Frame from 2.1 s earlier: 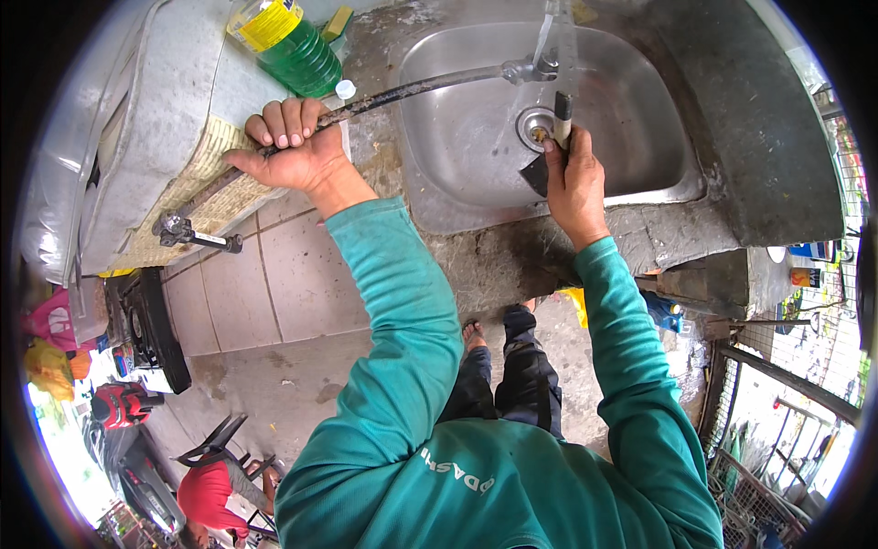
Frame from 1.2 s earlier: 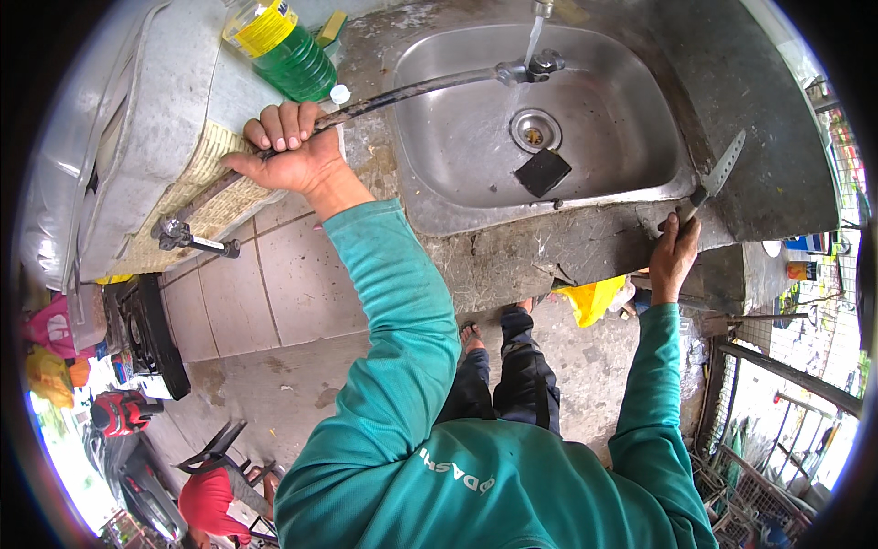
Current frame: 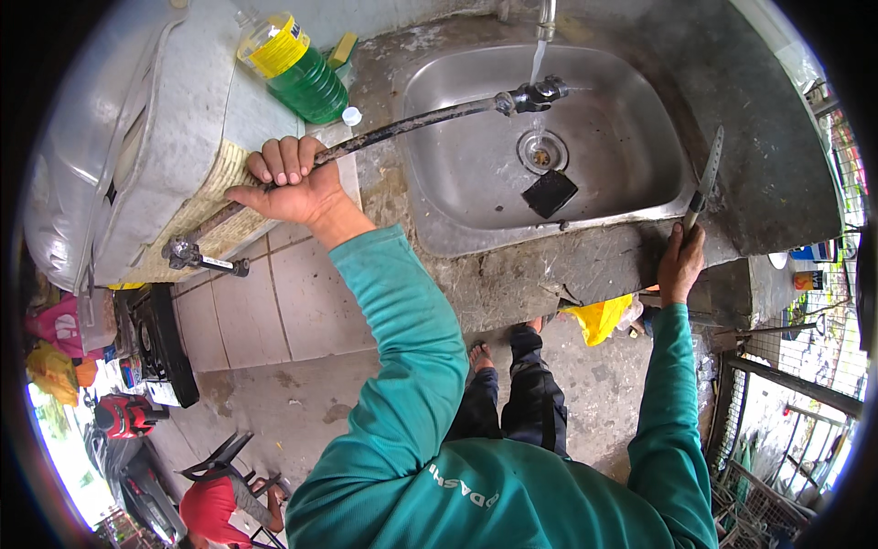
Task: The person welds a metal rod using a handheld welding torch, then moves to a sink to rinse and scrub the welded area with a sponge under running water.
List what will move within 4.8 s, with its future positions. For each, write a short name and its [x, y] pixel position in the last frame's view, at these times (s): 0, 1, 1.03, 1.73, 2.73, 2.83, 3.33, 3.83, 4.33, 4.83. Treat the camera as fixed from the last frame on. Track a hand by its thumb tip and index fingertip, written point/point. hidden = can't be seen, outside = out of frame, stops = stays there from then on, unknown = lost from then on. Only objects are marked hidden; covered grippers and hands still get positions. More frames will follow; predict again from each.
long metal rod with jointed ends: [348, 145] [344, 156] [344, 154] [336, 146] [329, 158] [326, 158] [311, 169] [319, 164] [338, 154] [333, 156]
knife with pale handle: [704, 188] [709, 193] [708, 188] [717, 220] [714, 228] stops
left hand: [219, 202]/[268, 185] [216, 216]/[261, 198] [215, 216]/[261, 199] [215, 214]/[261, 196] [217, 220]/[261, 200] [220, 210]/[268, 188] [224, 214]/[272, 188] stops
right hand: [679, 225]/[687, 225] [686, 227]/[687, 230] [689, 226]/[688, 230] [721, 246]/[731, 241] [612, 354]/[608, 343] [637, 301]/[637, 285] [630, 239]/[637, 219] stops

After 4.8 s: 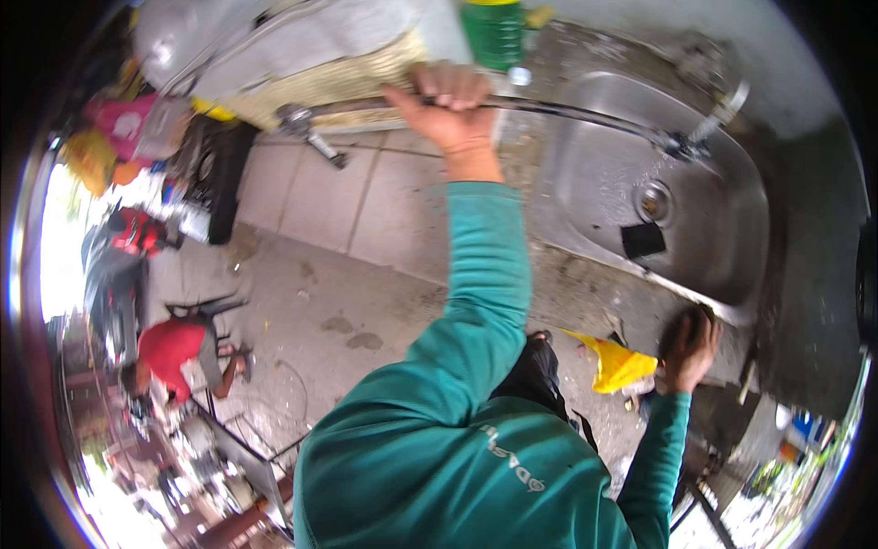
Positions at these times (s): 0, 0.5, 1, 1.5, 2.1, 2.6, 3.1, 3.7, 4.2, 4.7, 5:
left hand: [369, 94]/[430, 96] [362, 99]/[422, 99] [347, 104]/[406, 104] [352, 98]/[413, 103] [349, 103]/[410, 104] [349, 103]/[412, 105] [354, 102]/[418, 104] [355, 100]/[418, 101] stops

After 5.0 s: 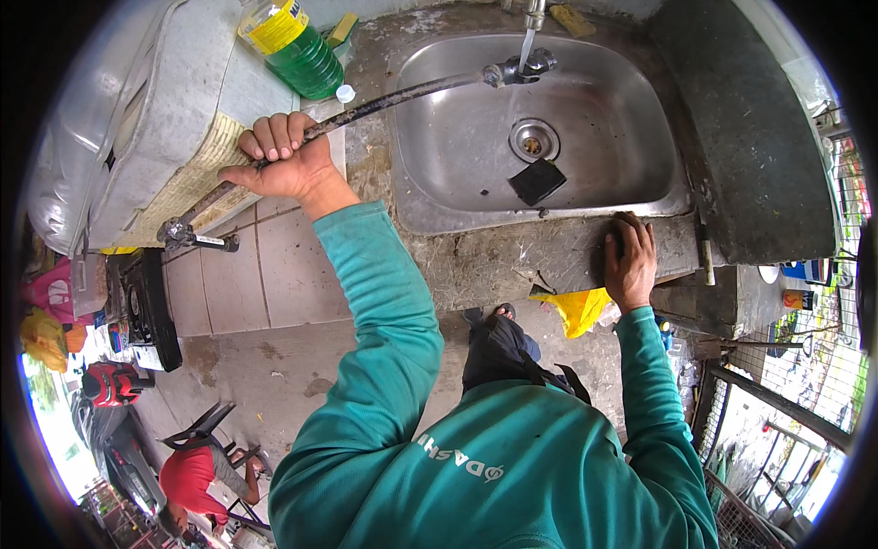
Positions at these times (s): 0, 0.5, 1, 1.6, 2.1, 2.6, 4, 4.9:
long metal rod with jointed ends: [336, 121] [335, 121] [333, 122] [332, 126] [341, 125] [331, 125] [341, 184] [384, 189]
left hand: [212, 183]/[258, 160] [213, 187]/[258, 163] [212, 187]/[256, 162] [211, 190]/[254, 165] [218, 183]/[267, 160] [225, 175]/[272, 155] [237, 199]/[259, 212] [279, 205]/[307, 224]

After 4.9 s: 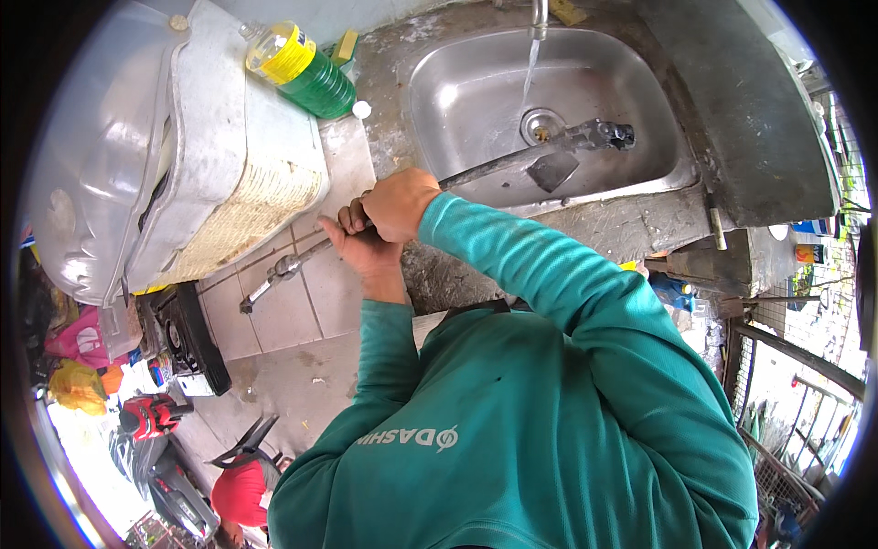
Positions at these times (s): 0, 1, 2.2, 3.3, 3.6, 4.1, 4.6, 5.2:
long metal rod with jointed ends: [418, 195] [386, 165] [350, 131] [367, 173] [366, 178] [350, 146] [339, 146] [324, 147]
knife with pale handle: [709, 199] [710, 196] [531, 93] [541, 112] [547, 123] [529, 137] [526, 146] [529, 113]
left hand: [318, 222]/[349, 236] [277, 201]/[330, 201] [201, 180]/[274, 179] [269, 282]/[297, 242] [269, 297]/[299, 248] [191, 191]/[272, 191] [185, 174]/[254, 171] [188, 196]/[237, 191]
right hand: [390, 223]/[388, 216] [708, 227]/[717, 219] [568, 154]/[568, 117] [584, 176]/[585, 131] [568, 168]/[562, 127] [561, 187]/[557, 152] [548, 200]/[551, 159] [545, 183]/[553, 143]

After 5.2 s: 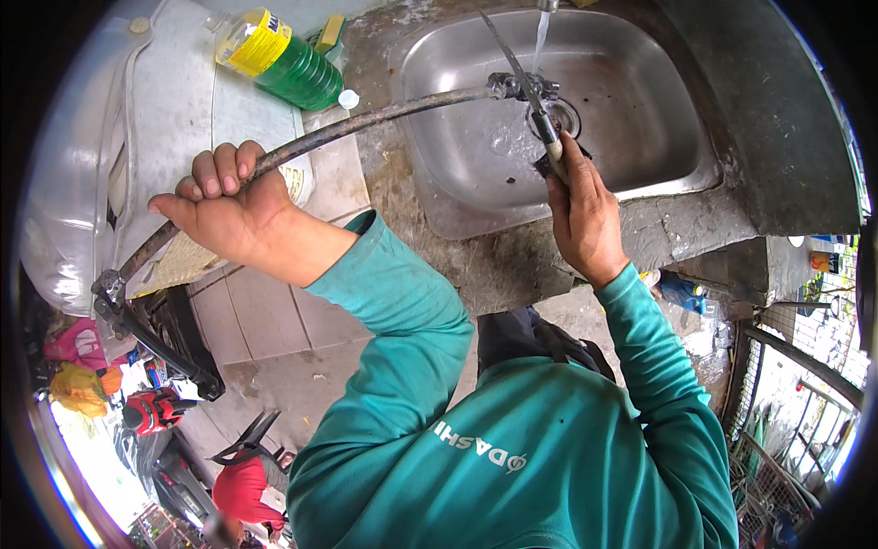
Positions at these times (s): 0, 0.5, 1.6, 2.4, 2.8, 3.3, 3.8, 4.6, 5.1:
long metal rod with jointed ends: [294, 148] [293, 151] [291, 152] [296, 152] [303, 149] [315, 190] [334, 190] [330, 179] [336, 164]
knife with pale handle: [532, 100] [520, 106] [531, 104] [639, 178] [731, 215] [724, 207] stops
left hand: [152, 214]/[197, 207] [158, 209]/[201, 201] [168, 209]/[204, 203] [169, 206]/[208, 207] [172, 203]/[217, 204] [193, 218]/[231, 225] [188, 227]/[230, 232] [182, 224]/[223, 244] [194, 215]/[237, 224]
right hand: [552, 183]/[561, 137] [539, 178]/[545, 143] [545, 161]/[551, 135] [641, 215]/[646, 192] [727, 243]/[731, 244] [718, 228]/[736, 222] [330, 213]/[332, 195] [393, 258]/[374, 226] [634, 233]/[646, 210]

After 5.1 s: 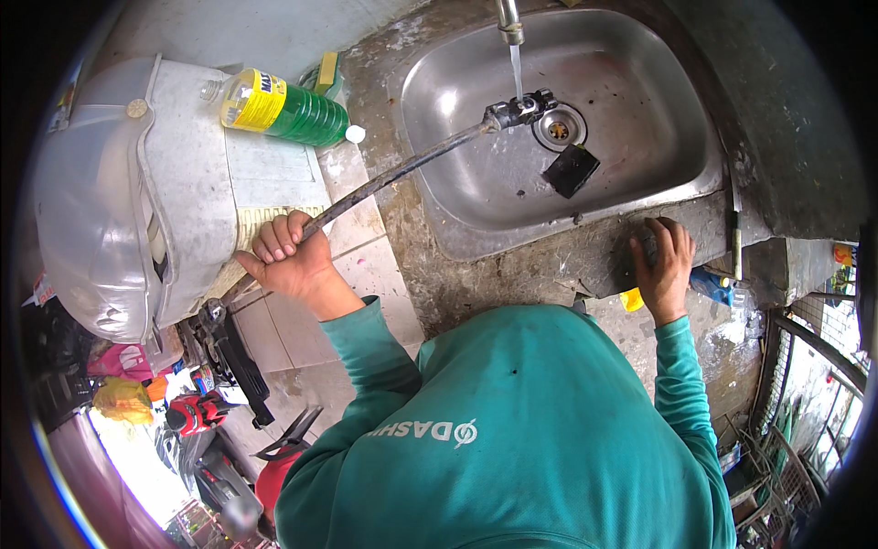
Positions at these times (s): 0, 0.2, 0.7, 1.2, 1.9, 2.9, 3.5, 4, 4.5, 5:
long metal rod with jointed ends: [350, 200] [351, 197] [353, 197] [350, 198] [355, 183] [343, 193] [338, 193] stops
left hand: [229, 258]/[268, 265] [233, 252]/[273, 258] [241, 246]/[280, 253] [234, 247]/[275, 255] [241, 225]/[289, 232] [220, 257]/[263, 263] [217, 260]/[258, 263] [216, 256]/[258, 259] [215, 258]/[256, 261] [204, 263]/[245, 270]
right hand: [639, 244]/[650, 221] [650, 241]/[662, 222] [655, 243]/[663, 223] stops

